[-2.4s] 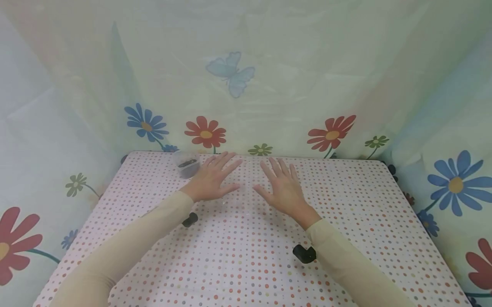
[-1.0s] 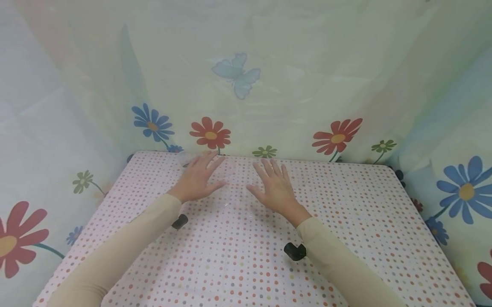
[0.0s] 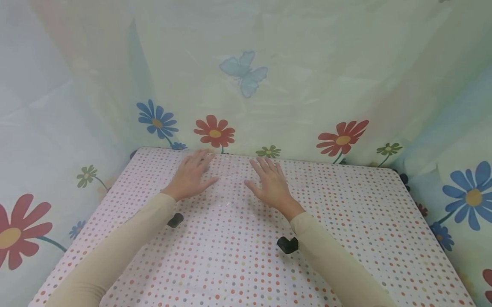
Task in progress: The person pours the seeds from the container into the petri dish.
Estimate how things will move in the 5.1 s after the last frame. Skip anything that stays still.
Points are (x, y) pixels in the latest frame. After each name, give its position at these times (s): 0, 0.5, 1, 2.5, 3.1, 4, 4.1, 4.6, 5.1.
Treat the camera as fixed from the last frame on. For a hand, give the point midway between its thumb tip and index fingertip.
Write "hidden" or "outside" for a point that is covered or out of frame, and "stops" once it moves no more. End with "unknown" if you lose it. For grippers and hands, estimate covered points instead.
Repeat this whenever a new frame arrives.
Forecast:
left hand: (227, 166) (223, 162) (218, 159) (206, 153) stops

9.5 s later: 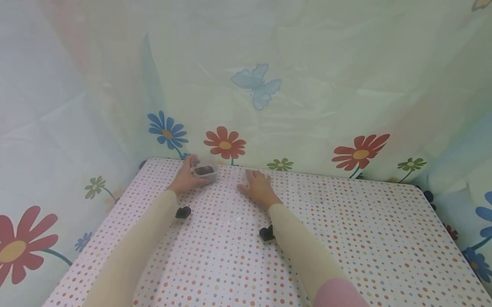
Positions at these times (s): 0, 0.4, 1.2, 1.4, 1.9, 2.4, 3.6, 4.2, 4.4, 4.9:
small clear plastic seed container: (204, 171) (206, 168) (211, 163) (212, 163) (217, 162) (220, 162) (224, 162) stops
left hand: (213, 167) (216, 165) (220, 162) (222, 161) (229, 162) (232, 161) (235, 161) (238, 161) stops

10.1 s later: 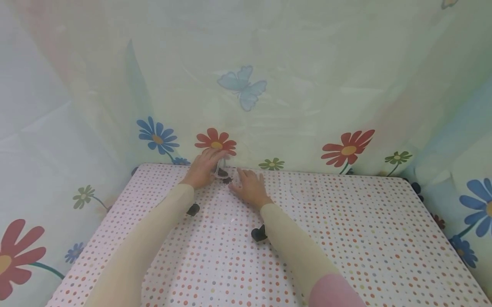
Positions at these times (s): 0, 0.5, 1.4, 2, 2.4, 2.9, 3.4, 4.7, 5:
small clear plastic seed container: (222, 166) (226, 166) (231, 166) (239, 166) (245, 167) (254, 168) (259, 169) stops
left hand: (233, 164) (234, 163) (241, 163) (249, 163) (255, 163) (264, 164) (269, 166) (273, 169) (273, 170)
right hand: (244, 176) (249, 175) (262, 174) (271, 176) (277, 178) (283, 181) (284, 184) stops

